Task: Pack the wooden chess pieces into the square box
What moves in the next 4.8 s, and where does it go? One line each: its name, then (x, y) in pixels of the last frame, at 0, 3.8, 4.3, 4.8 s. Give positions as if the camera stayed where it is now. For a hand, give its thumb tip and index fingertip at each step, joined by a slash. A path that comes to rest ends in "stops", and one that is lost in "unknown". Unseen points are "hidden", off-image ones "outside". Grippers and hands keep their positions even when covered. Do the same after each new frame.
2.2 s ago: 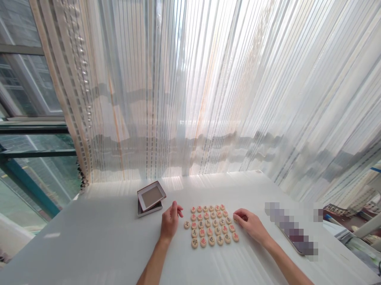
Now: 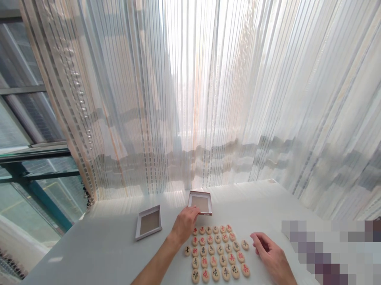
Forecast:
white square box base: (149, 222) (216, 280) outside outside
left hand: (197, 213)/(203, 213) (193, 277)/(186, 244) outside outside
right hand: (252, 236)/(252, 241) (231, 278)/(224, 263) outside/(229, 277) outside

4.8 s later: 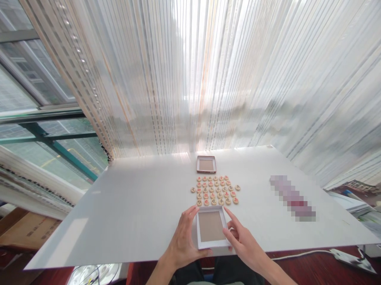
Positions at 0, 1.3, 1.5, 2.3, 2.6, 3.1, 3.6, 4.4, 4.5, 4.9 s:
round wooden chess piece with black character: (199, 203) (199, 203) (199, 203) (199, 203) (199, 203) (199, 203) (199, 203) (199, 192) (199, 190) (198, 184)
left hand: (211, 253)/(199, 209) (205, 254)/(200, 214) (193, 234)/(191, 206) (183, 184)/(183, 173) (183, 185)/(183, 174) (183, 184)/(183, 174) (201, 196)/(204, 195) (189, 208)/(191, 206) (189, 205)/(191, 202) (202, 185)/(201, 180)
right hand: (226, 225)/(224, 208) (234, 237)/(227, 226) (239, 223)/(232, 214) (242, 186)/(237, 173) unknown

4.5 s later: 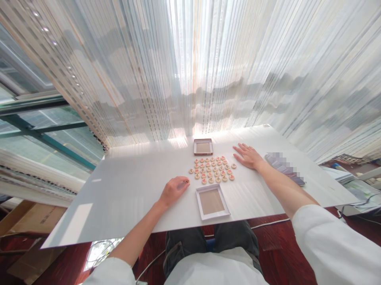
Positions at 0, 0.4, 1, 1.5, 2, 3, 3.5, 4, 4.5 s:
round wooden chess piece with black character: (196, 170) (195, 164) (199, 162) (200, 161) (200, 161) (212, 166) (210, 187) stops
left hand: (188, 184)/(189, 181) (198, 165)/(198, 160) (202, 163)/(201, 158) (203, 164)/(200, 159) (202, 165)/(198, 164) (201, 204)/(200, 193) (200, 200)/(200, 189) (196, 198)/(200, 190) (196, 198)/(200, 191)
right hand: (235, 155)/(234, 146) (235, 154)/(234, 146) (237, 153)/(235, 147) (222, 149)/(221, 149) (201, 159)/(201, 158) (211, 167)/(213, 165) (210, 190)/(211, 190) (214, 192)/(213, 190) (213, 191)/(213, 191)

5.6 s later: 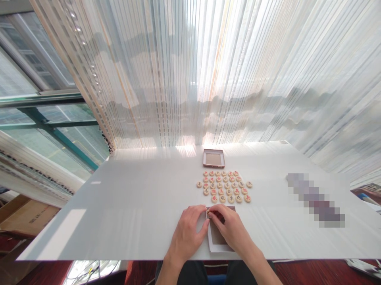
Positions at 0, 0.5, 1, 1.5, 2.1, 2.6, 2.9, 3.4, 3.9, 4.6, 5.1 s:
round wooden chess piece with black character: (199, 184) (199, 184) (199, 184) (199, 184) (199, 184) (199, 184) (199, 184) (199, 183) (204, 183) (216, 178) (220, 182)
right hand: (212, 213)/(209, 213) (212, 213)/(209, 216) (212, 216)/(208, 217) (212, 216)/(208, 217) (230, 211)/(226, 211) (241, 215)/(239, 214) (242, 213)/(239, 214) (243, 211)/(241, 215) (247, 210)/(245, 212) (222, 176)/(221, 172) (225, 181)/(223, 179)

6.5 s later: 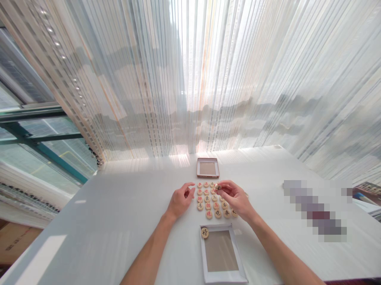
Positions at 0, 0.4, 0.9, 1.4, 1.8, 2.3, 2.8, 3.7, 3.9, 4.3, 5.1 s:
round wooden chess piece with black character: (218, 188) (216, 192) (214, 231) (204, 247) (203, 248) (206, 244) (207, 246) (205, 242) (205, 242) (206, 243) (206, 245)
left hand: (194, 189)/(195, 186) (193, 189)/(195, 186) (194, 190)/(196, 188) (194, 190)/(195, 192) (194, 191)/(196, 193) (197, 195)/(199, 196) (200, 250)/(206, 238) (201, 247)/(206, 243) (200, 248)/(206, 243) (200, 247)/(206, 244) (201, 245)/(205, 241)
right hand: (218, 191)/(218, 186) (214, 195)/(217, 191) (214, 232)/(212, 232) (206, 244)/(205, 249) (204, 242)/(206, 249) (206, 248)/(205, 247) (210, 250)/(204, 248) (208, 246)/(208, 251) (208, 248)/(206, 250) (209, 249)/(207, 252) (239, 238)/(236, 237)

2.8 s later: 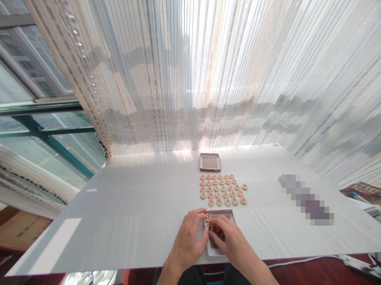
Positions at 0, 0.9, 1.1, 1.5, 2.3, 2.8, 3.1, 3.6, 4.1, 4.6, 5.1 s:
right hand: (213, 231)/(208, 228) (212, 228)/(211, 231) (211, 229)/(210, 231) (212, 230)/(211, 232) (239, 220)/(237, 220) (246, 214)/(244, 215) (247, 192)/(245, 192) (213, 187)/(211, 189) stops

